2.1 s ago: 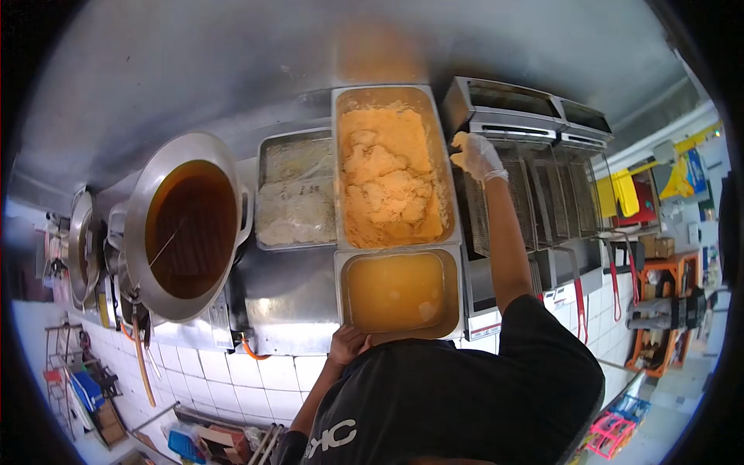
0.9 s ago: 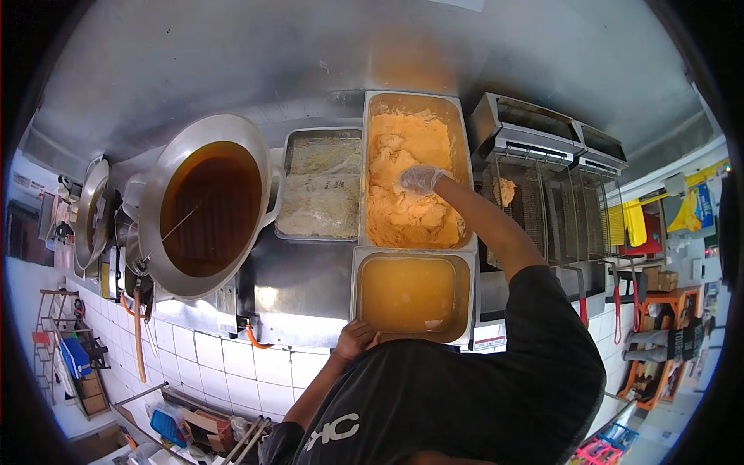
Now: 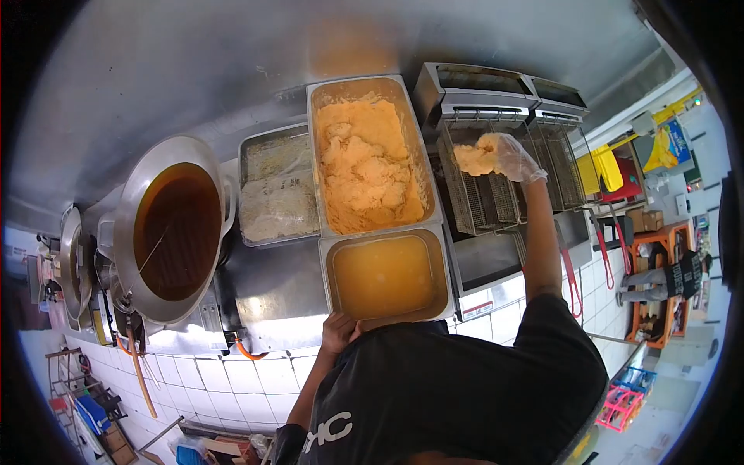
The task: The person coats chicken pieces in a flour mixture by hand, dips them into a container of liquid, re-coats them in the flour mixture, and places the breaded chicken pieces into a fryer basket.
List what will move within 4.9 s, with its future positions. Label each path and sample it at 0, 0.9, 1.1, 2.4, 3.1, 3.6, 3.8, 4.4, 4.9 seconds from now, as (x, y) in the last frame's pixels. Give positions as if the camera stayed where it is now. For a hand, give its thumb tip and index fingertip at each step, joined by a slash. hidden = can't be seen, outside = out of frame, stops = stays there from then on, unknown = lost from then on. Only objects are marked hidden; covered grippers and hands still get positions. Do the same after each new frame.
breaded chicken piece: (477, 159) (473, 208) stops
breaded chicken piece: hidden (371, 170) (377, 167) (482, 182) (471, 184) (471, 184) (471, 184) (471, 184) hidden
breaded chicken piece: hidden hidden hidden hidden (402, 188) (405, 165) (405, 167) (488, 159) (475, 182)
right hand: (482, 156)/(481, 149) (379, 170)/(382, 167) (378, 163)/(381, 158) (483, 181)/(486, 170) (407, 194)/(415, 195) (412, 163)/(415, 164) (421, 154)/(422, 152) (506, 163)/(503, 144) (470, 172)/(474, 163)

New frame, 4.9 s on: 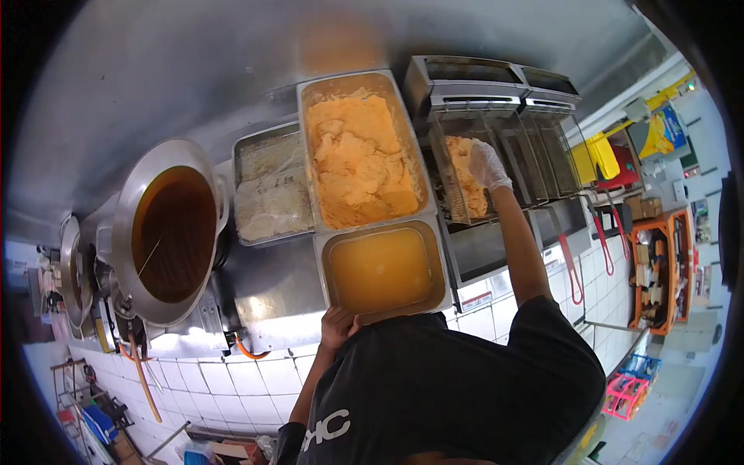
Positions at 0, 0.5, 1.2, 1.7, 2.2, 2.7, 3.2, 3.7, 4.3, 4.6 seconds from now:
breaded chicken piece: hidden hidden (356, 197) (391, 190) (394, 175) (448, 165) hidden hidden hidden hidden
right hand: (462, 162)/(466, 153) (383, 200)/(392, 201) (360, 199)/(360, 198) (394, 190)/(396, 187) (408, 167)/(410, 166) (453, 167)/(450, 157) (420, 166)/(418, 161) (383, 173)/(381, 171) (374, 167)/(371, 158) (376, 153)/(373, 157)

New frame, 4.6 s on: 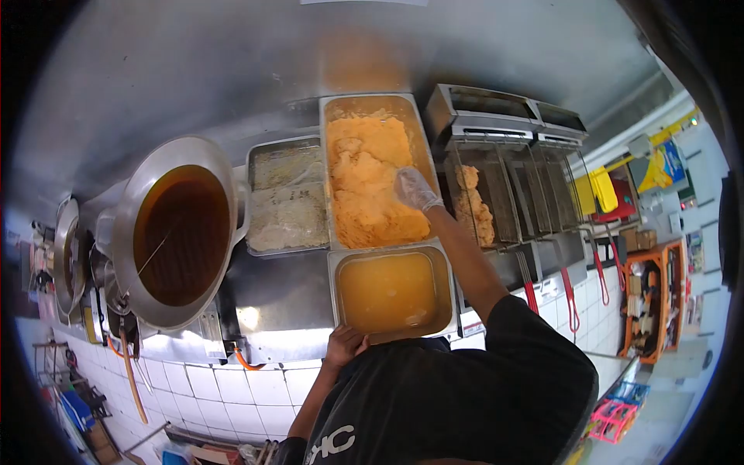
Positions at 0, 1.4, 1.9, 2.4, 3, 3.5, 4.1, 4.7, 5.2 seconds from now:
breaded chicken piece: hidden hidden hidden hidden (366, 185) (372, 187) (515, 167) (484, 152) (505, 170)
right hand: (395, 177)/(392, 180) (408, 195)/(413, 191) (375, 215)/(379, 219) (369, 222)/(377, 224) (377, 191)/(379, 192) (388, 195)/(392, 197) (539, 169)/(533, 163) (492, 150)/(493, 146) (403, 187)/(407, 191)

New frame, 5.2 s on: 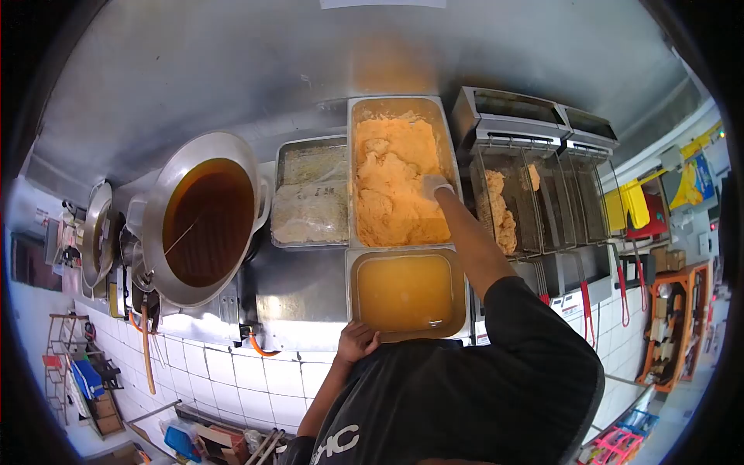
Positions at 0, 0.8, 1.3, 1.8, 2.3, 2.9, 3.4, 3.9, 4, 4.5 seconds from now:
breaded chicken piece: (416, 193) (428, 210) (418, 187) (438, 184) (554, 195) (541, 200) stops
right hand: (428, 190)/(432, 193) (434, 210)/(437, 212) (430, 181)/(432, 184) (447, 179)/(453, 180) (553, 184)/(558, 182) (462, 165)/(463, 167) (428, 199)/(431, 197) (427, 191)/(429, 191) (427, 192)/(430, 192) (425, 198)/(426, 197)

